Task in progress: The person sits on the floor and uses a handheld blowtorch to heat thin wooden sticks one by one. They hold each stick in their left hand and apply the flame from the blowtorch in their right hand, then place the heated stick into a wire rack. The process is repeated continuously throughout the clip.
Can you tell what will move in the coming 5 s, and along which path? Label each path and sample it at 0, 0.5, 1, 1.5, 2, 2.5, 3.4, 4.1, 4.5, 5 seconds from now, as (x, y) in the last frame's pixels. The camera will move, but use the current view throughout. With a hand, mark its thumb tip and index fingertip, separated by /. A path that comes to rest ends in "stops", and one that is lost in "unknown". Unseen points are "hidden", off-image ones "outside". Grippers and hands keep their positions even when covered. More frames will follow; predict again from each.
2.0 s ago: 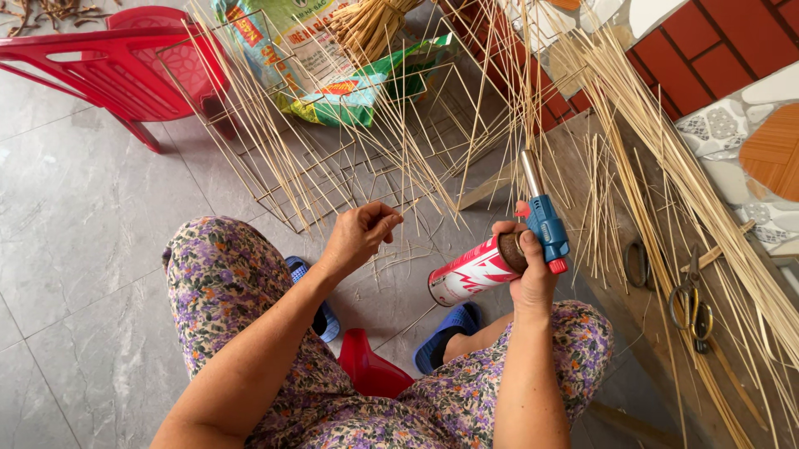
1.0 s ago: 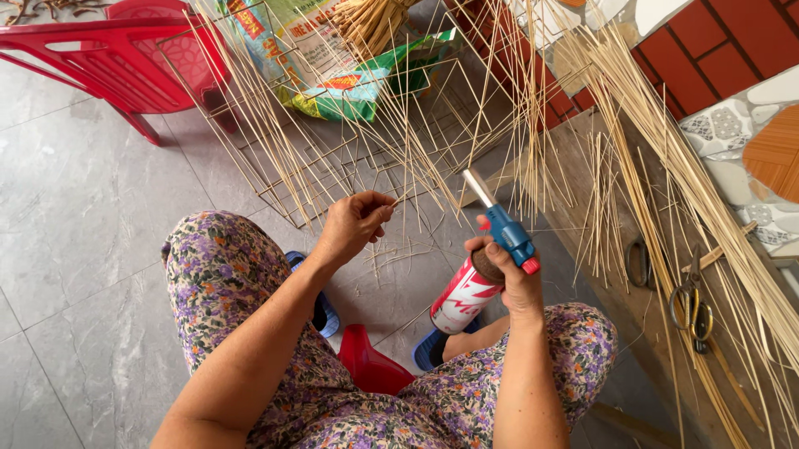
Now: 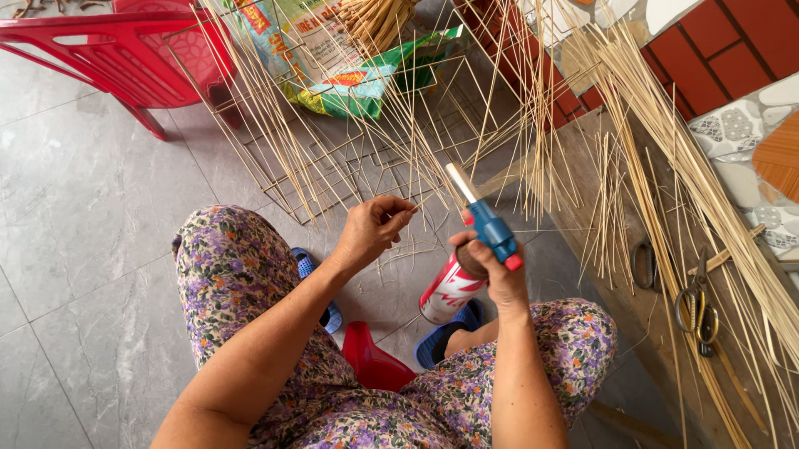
blowtorch with red and white gas canister: (472, 258) (454, 263) (516, 250) (514, 251) (510, 254) (507, 257) (508, 256) (489, 263) (519, 255) (560, 254)
thin wooden stick: (477, 162) (480, 165) (371, 98) (265, 102) hidden hidden hidden hidden hidden hidden
thin wooden stick: hidden hidden hidden hidden hidden (401, 131) (476, 156) (474, 160) (480, 176) (488, 195)
left hand: (410, 214)/(413, 210) (415, 218)/(416, 212) (352, 162)/(353, 157) (274, 107)/(265, 105) (423, 193)/(411, 199) (424, 196)/(414, 204) (411, 193)/(417, 192) (387, 220)/(396, 212) (383, 231)/(393, 224) (376, 240)/(386, 234)
right hand: (472, 245)/(470, 216) (447, 255)/(441, 229) (533, 237)/(534, 203) (530, 237)/(530, 204) (523, 240)/(524, 208) (518, 242)/(520, 209) (518, 242)/(518, 209) (490, 250)/(488, 221) (534, 239)/(529, 212) (584, 239)/(582, 213)

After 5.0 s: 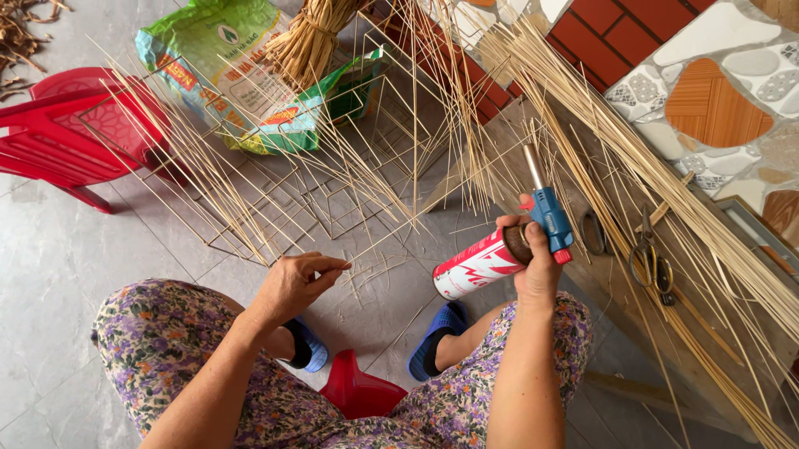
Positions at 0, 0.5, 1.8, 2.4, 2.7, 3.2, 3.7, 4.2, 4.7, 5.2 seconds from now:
blowtorch with red and white gas canister: (516, 243) (473, 268) (509, 250) (494, 260) (506, 253) (507, 252) (450, 255) (429, 256) (445, 245) (441, 265)
thin wooden stick: (437, 202) (425, 177) (434, 194) (432, 195) (424, 186) (376, 158) (376, 201) (386, 357) (374, 348) (367, 151)
left hand: (339, 272)/(348, 264) (338, 254)/(343, 240) (342, 263)/(348, 253) (338, 262)/(345, 252) (338, 261)/(344, 251) (331, 241)/(339, 238) (388, 247)/(389, 243) (410, 254)/(417, 244) (393, 332)/(408, 327) (323, 228)/(330, 220)
right hand: (532, 225)/(529, 199) (476, 255)/(469, 225) (522, 229)/(517, 204) (499, 247)/(494, 219) (516, 235)/(512, 210) (522, 234)/(516, 205) (456, 239)/(446, 210) (427, 239)/(424, 210) (448, 230)/(450, 199) (439, 258)/(434, 222)

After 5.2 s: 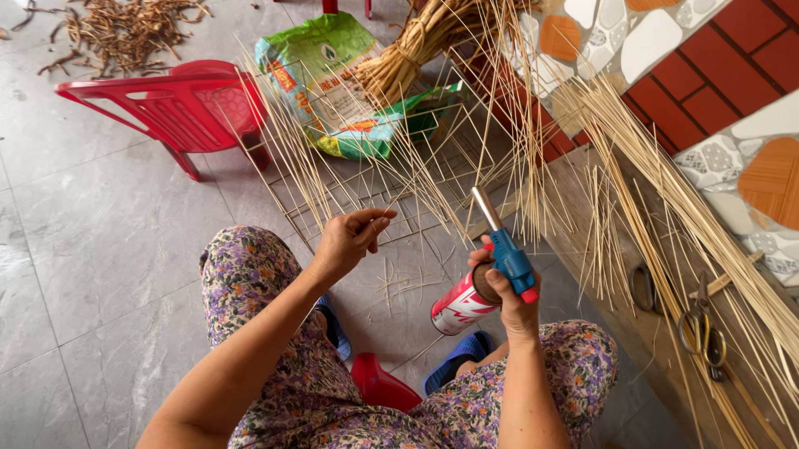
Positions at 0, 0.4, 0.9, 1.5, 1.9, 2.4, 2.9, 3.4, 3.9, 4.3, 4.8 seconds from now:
blowtorch with red and white gas canister: (488, 279) (473, 291) (505, 275) (480, 284) (475, 283) (499, 273) (500, 275) (488, 279) (505, 271) stops
thin wooden stick: (443, 162) (475, 190) (475, 197) (437, 151) (456, 163) (471, 182) (467, 174) (458, 173) (355, 123) (277, 129) hidden
left hand: (387, 221)/(393, 216) (401, 230)/(408, 225) (404, 242)/(411, 235) (396, 228)/(400, 216) (400, 229)/(408, 226) (406, 240)/(412, 234) (404, 238)/(410, 232) (397, 232)/(404, 228) (348, 184)/(352, 178) (299, 142)/(294, 143) (305, 140)/(289, 132)
right hand: (491, 271)/(489, 240) (469, 289)/(465, 263) (514, 264)/(515, 232) (482, 277)/(478, 249) (474, 276)/(470, 252) (506, 262)/(505, 234) (507, 263)/(504, 236) (494, 266)/(492, 240) (518, 257)/(516, 228) (510, 256)/(511, 229) (509, 257)/(510, 230)

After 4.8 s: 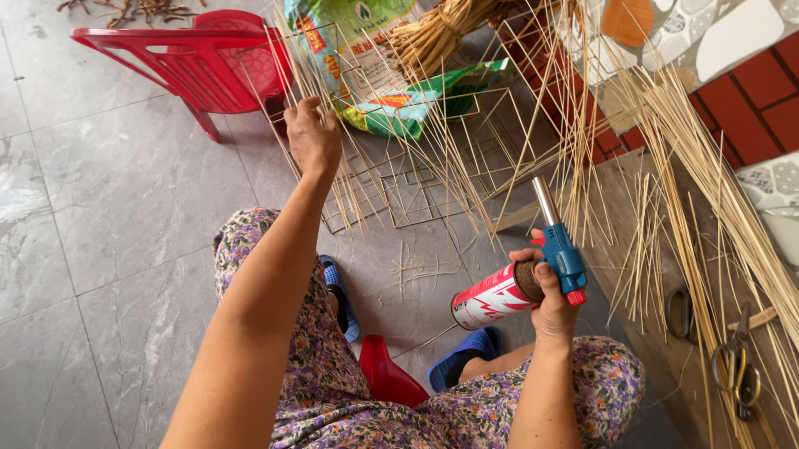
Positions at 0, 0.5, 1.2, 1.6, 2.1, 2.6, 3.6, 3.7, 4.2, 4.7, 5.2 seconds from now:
blowtorch with red and white gas canister: (527, 278) (527, 280) (524, 283) (495, 294) (527, 282) (556, 276) (512, 287) (502, 292) (517, 285) (485, 298) (522, 286)
thin wooden stick: hidden (426, 147) (506, 175) (504, 189) (506, 195) (514, 199) (499, 192) (499, 195) (499, 193) (493, 181) (498, 190)
left hand: (330, 112)/(315, 102) (453, 211)/(445, 210) (435, 228)/(442, 221) (426, 231)/(432, 226) (424, 244)/(432, 236) (418, 253)/(427, 245) (419, 247)/(425, 238) (419, 245)/(424, 238) (419, 244)/(424, 232) (417, 234)/(422, 225) (417, 240)/(422, 231)
right hand: (541, 266)/(542, 235) (540, 268)/(543, 238) (533, 271)/(535, 241) (492, 291)/(486, 262) (536, 271)/(534, 242) (575, 264)/(572, 234) (518, 280)/(515, 253) (503, 286)/(499, 261) (524, 276)/(521, 245) (478, 291)/(475, 264) (529, 275)/(528, 244)

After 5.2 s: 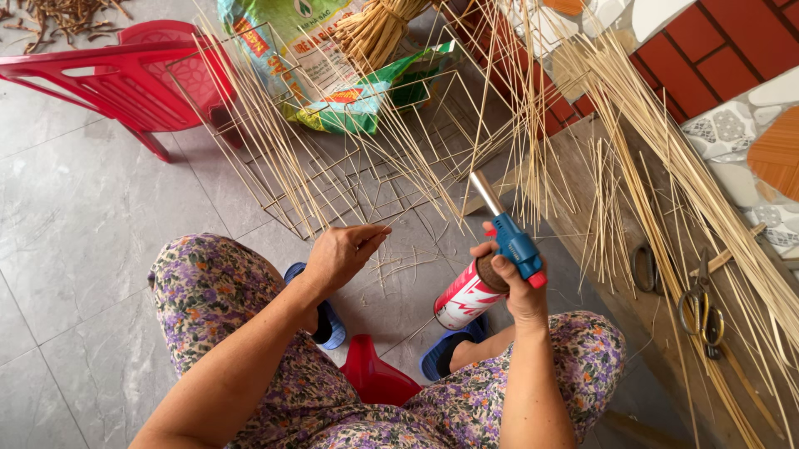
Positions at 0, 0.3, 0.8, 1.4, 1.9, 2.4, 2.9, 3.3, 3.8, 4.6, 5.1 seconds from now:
blowtorch with red and white gas canister: (491, 269) (518, 262) (536, 260) (489, 273) (483, 264) (455, 270) (497, 259) (476, 266) (446, 290) (503, 264) (459, 290)
thin wooden stick: (457, 177) (462, 183) (468, 184) (457, 171) (434, 154) (310, 351) (304, 332) (416, 174) (416, 168) (425, 201) (417, 179)
left hand: (383, 239)/(387, 229) (381, 243)/(387, 233) (379, 244)/(384, 235) (384, 242)/(386, 235) (396, 223)/(406, 211) (438, 256)/(455, 244) (357, 284)/(386, 282) (345, 250)/(360, 241) (344, 241)/(360, 236) (338, 268)/(355, 262) (344, 245)/(361, 243)
right hand: (495, 258)/(492, 227) (532, 249)/(529, 215) (552, 245)/(547, 215) (493, 261)/(489, 234) (495, 251)/(485, 222) (458, 258)/(453, 229) (511, 244)/(502, 213) (486, 254)/(482, 216) (442, 289)/(436, 253) (517, 251)/(514, 213) (456, 289)/(445, 252)

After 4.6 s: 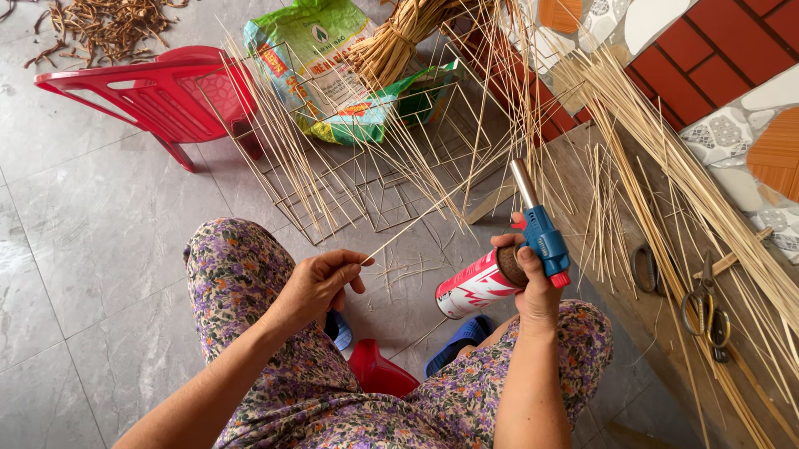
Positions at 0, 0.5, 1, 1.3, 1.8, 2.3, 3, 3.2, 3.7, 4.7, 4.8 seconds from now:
blowtorch with red and white gas canister: (511, 264) (469, 288) (495, 271) (509, 265) (499, 266) (496, 265) (494, 264) (496, 264) (492, 261) (479, 279) (472, 285)
thin wooden stick: (437, 206) (430, 186) (435, 197) (430, 209) (310, 245) (270, 138) hidden hidden hidden hidden hidden
thin wooden stick: hidden hidden hidden hidden hidden hidden hidden hidden (394, 145) (444, 178) (443, 182)
left hand: (355, 266)/(371, 262) (361, 246)/(376, 245) (360, 259)/(377, 256) (355, 268)/(372, 265) (323, 222)/(333, 222) (290, 147)/(286, 148) (419, 185)/(417, 193) (416, 177)/(414, 189) (414, 181)/(417, 189) (381, 224)/(383, 216) (377, 225)/(379, 219)
right hand: (524, 250)/(520, 218) (466, 285)/(455, 254) (503, 260)/(498, 224) (523, 251)/(517, 218) (511, 251)/(508, 219) (503, 249)/(501, 220) (502, 249)/(502, 220) (503, 249)/(502, 220) (499, 248)/(499, 219) (480, 270)/(474, 241) (470, 276)/(464, 248)

